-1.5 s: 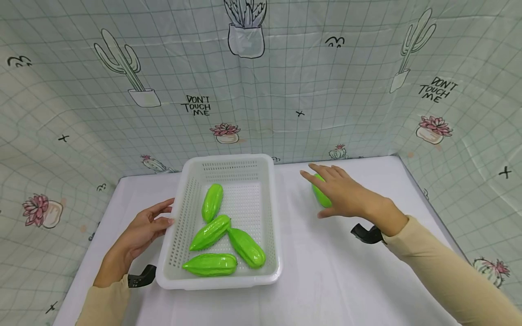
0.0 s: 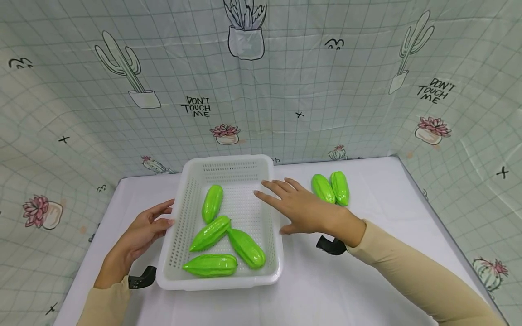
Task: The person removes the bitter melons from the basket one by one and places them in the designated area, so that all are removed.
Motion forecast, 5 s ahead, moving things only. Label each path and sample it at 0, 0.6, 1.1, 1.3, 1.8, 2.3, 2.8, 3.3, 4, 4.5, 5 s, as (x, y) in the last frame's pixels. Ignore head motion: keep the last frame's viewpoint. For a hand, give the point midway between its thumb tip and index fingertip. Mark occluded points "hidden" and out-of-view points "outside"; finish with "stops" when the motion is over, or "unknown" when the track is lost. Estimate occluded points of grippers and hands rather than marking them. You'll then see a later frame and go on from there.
green bitter melon: (246, 248) (246, 248) (246, 248) (246, 248) (246, 248) (246, 248) (246, 248) (246, 248) (246, 246) (248, 237) (253, 224)
right hand: (270, 213) (250, 226) (241, 234) (240, 236) (237, 241) (236, 243) (240, 250) (243, 252) (245, 250) (246, 240) (251, 227)

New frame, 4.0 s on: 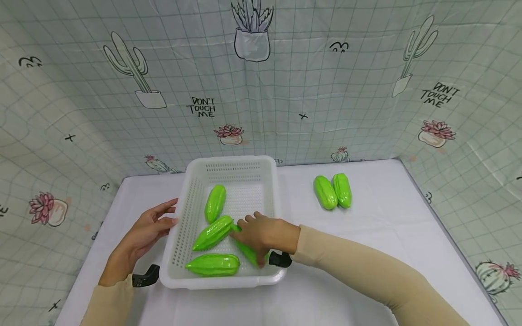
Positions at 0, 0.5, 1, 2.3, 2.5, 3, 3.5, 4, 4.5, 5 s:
green bitter melon: (249, 246) (251, 237) (256, 224) (290, 204) (297, 203) (310, 202) (327, 203) (344, 203) (356, 198) (365, 195)
right hand: (248, 250) (248, 240) (254, 228) (287, 209) (292, 207) (307, 205) (324, 206) (340, 206) (353, 200) (361, 197)

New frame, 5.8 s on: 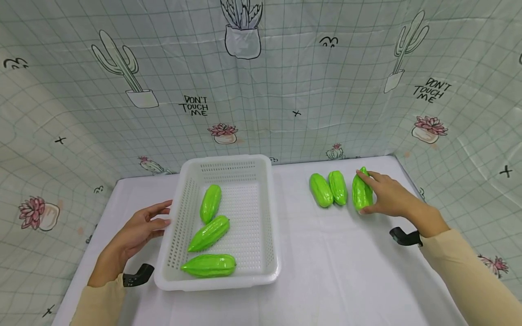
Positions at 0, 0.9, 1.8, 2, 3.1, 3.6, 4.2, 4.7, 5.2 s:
right hand: (359, 192) (354, 189) (352, 189) (351, 189) (350, 187) (340, 185) (326, 190) (315, 195) (302, 199)

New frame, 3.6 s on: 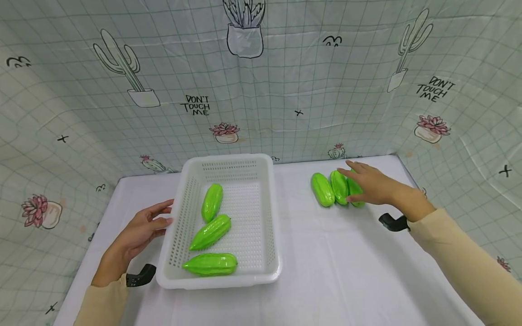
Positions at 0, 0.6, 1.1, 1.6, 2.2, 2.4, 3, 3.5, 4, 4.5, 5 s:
right hand: (342, 185) (328, 190) (317, 194) (303, 198) (282, 204) (273, 208) (251, 224) (238, 236) (227, 245) (219, 254) (213, 263)

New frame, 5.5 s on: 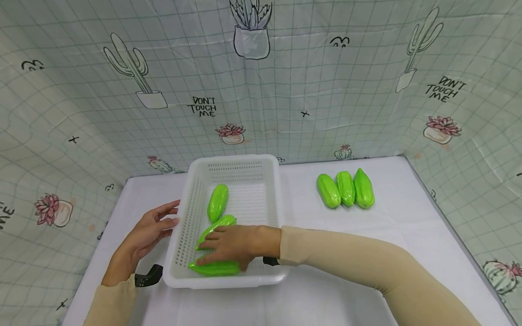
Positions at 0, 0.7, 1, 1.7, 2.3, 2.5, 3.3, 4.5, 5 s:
green bitter melon: (216, 264) (217, 265) (218, 261) (229, 231) (256, 218) (265, 213) (296, 210) (325, 221) (331, 223)
right hand: (222, 268) (223, 272) (223, 268) (234, 239) (259, 226) (265, 221) (293, 217) (323, 225) (327, 227)

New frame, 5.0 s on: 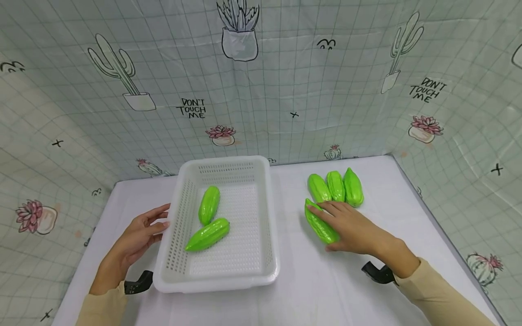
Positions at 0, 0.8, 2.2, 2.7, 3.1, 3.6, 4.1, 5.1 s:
green bitter melon: (322, 222) (332, 230) stops
right hand: (318, 226) (327, 233) stops

